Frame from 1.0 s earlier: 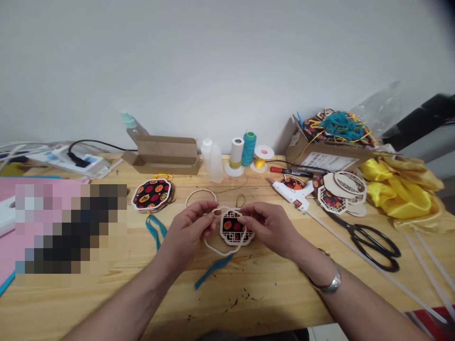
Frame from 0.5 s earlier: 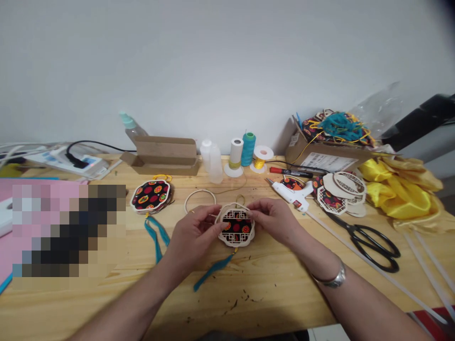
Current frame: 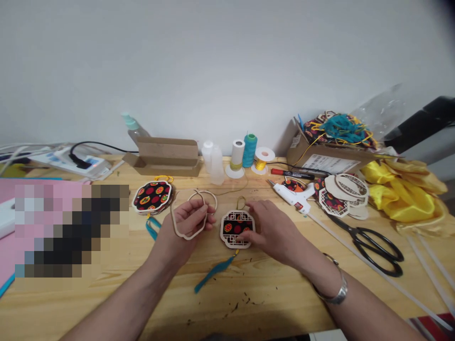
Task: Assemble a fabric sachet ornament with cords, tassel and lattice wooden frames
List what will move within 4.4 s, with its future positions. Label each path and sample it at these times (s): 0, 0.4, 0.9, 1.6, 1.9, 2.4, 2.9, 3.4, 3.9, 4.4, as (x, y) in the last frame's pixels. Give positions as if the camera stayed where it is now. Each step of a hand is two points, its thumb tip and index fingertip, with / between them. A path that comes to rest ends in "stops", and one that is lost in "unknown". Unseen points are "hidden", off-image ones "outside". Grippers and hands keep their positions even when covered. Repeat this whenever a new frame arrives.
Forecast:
fabric sachet ornament with wooden panels and teal tassel: (237, 229) (238, 229) (239, 235) (238, 236) (236, 239) (236, 232) (238, 224) (243, 223) stops
thin scalloped wooden outline frame: (189, 217) (212, 226) (208, 227) (200, 221) (200, 222) (204, 224) (204, 226) (206, 226) (216, 244) (213, 238)
left hand: (212, 208)/(210, 207) (219, 215)/(216, 218) (221, 217)/(216, 221) (214, 211)/(211, 217) (213, 211)/(211, 218) (214, 211)/(210, 218) (217, 213)/(213, 219) (218, 213)/(213, 219) (234, 229)/(233, 236) (224, 223)/(227, 230)
right hand: (242, 234)/(244, 208) (246, 221)/(253, 223) (245, 219)/(247, 212) (233, 207)/(238, 199) (254, 228)/(254, 208) (233, 247)/(240, 205) (232, 235)/(246, 199) (243, 245)/(258, 224) (259, 261)/(259, 268) (274, 263)/(278, 278)

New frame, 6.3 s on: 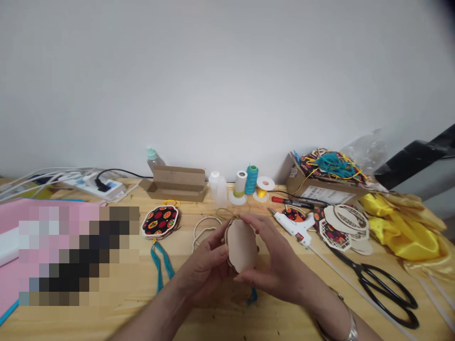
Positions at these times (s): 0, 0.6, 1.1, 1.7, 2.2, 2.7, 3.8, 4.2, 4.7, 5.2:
fabric sachet ornament with wooden panels and teal tassel: (241, 245) (242, 246) (242, 248) (238, 240) (238, 240) (240, 241) (241, 243) (241, 243) (241, 234) (241, 235)
left hand: (230, 246)/(236, 223) (231, 248)/(239, 225) (229, 249)/(238, 230) (219, 226)/(242, 223) (223, 229)/(244, 230) (226, 233)/(240, 234) (224, 238)/(242, 234) (223, 239)/(240, 236) (228, 229)/(243, 229) (235, 237)/(240, 225)
right hand: (240, 275)/(243, 218) (244, 279)/(246, 220) (243, 287)/(244, 221) (244, 269)/(246, 217) (243, 264)/(243, 223) (246, 263)/(243, 228) (247, 272)/(244, 232) (248, 275)/(245, 231) (243, 251)/(243, 232) (240, 253)/(244, 232)

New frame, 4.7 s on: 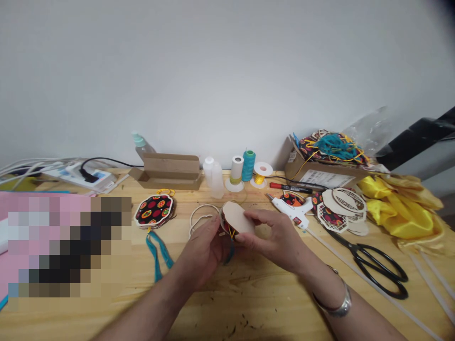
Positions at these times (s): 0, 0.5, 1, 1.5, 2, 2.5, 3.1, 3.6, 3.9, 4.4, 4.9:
fabric sachet ornament with wooden panels and teal tassel: (237, 220) (237, 221) (237, 220) (242, 220) (240, 221) (239, 224) (236, 217) (233, 238) stops
left hand: (223, 215)/(238, 215) (231, 223)/(235, 212) (232, 225)/(238, 215) (232, 227)/(237, 228) (232, 227)/(239, 220) (224, 217)/(235, 223) (230, 219)/(236, 216) (210, 208)/(238, 212) (215, 211)/(237, 208) (217, 213)/(234, 211) (220, 214)/(232, 216)
right hand: (239, 237)/(239, 219) (236, 239)/(240, 218) (239, 239)/(241, 219) (247, 238)/(245, 217) (244, 240)/(243, 220) (242, 245)/(241, 219) (250, 215)/(250, 205) (245, 223)/(243, 223) (241, 232)/(241, 212) (227, 263)/(233, 214) (232, 264)/(234, 214)

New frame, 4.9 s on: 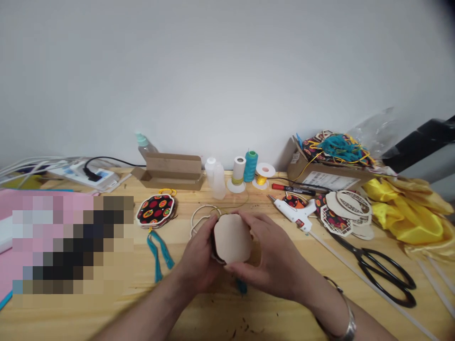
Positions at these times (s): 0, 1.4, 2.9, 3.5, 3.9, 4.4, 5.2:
fabric sachet ornament with wooden panels and teal tassel: (232, 239) (240, 229) (243, 236) (240, 227) stops
left hand: (221, 215)/(234, 217) (232, 220)/(240, 221) (237, 232)/(242, 229) (234, 225)/(241, 216) (235, 230)/(241, 215) (228, 241)/(238, 219) (237, 229)/(245, 221)
right hand: (233, 267)/(235, 215) (243, 241)/(246, 208) (253, 237)/(249, 223) (238, 256)/(246, 213) (237, 253)/(244, 213) (239, 255)/(244, 212) (241, 239)/(244, 209)

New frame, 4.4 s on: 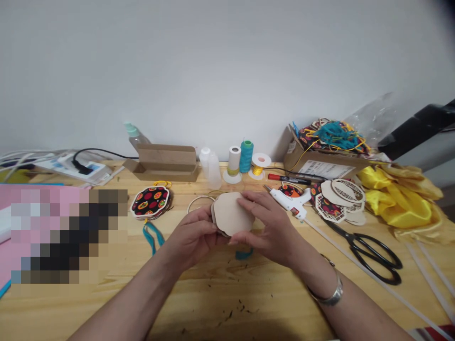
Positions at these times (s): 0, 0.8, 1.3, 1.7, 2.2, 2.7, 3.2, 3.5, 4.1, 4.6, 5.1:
left hand: (222, 229)/(232, 208) (231, 217)/(239, 209) (229, 214)/(237, 203) (231, 217)/(237, 204) (229, 216)/(234, 213) (226, 214)/(230, 211) (222, 210)/(224, 197) (222, 208)/(228, 200) (224, 215)/(228, 200) stops
right hand: (233, 242)/(238, 201) (235, 226)/(238, 198) (243, 216)/(235, 206) (243, 219)/(237, 208) (241, 217)/(235, 203) (232, 245)/(235, 194) (236, 225)/(233, 206) (239, 222)/(235, 203) (238, 226)/(237, 195) (245, 216)/(242, 203) (247, 209)/(245, 211)

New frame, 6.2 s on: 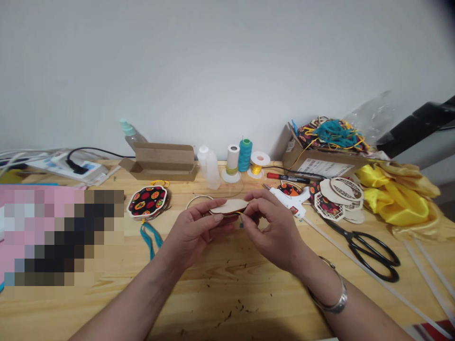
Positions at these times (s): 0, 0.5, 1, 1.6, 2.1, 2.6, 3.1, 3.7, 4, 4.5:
fabric sachet ornament with wooden panels and teal tassel: (230, 207) (230, 208) (231, 208) (237, 216) (232, 213) (230, 211) stops
left hand: (224, 216)/(227, 202) (226, 216)/(228, 202) (226, 219)/(229, 200) (231, 234)/(234, 208) (229, 214)/(229, 206) (226, 211)/(227, 204) (227, 210)/(228, 203) (225, 211)/(227, 206) (227, 213)/(228, 209) (228, 215)/(227, 208)
right hand: (248, 217)/(247, 221) (246, 217)/(246, 223) (257, 198)/(255, 196) (247, 208)/(244, 208) (241, 209)/(240, 197) (246, 211)/(243, 212) (245, 205)/(244, 212) (243, 206)/(245, 216) (245, 204)/(248, 215) (243, 208)/(244, 217)

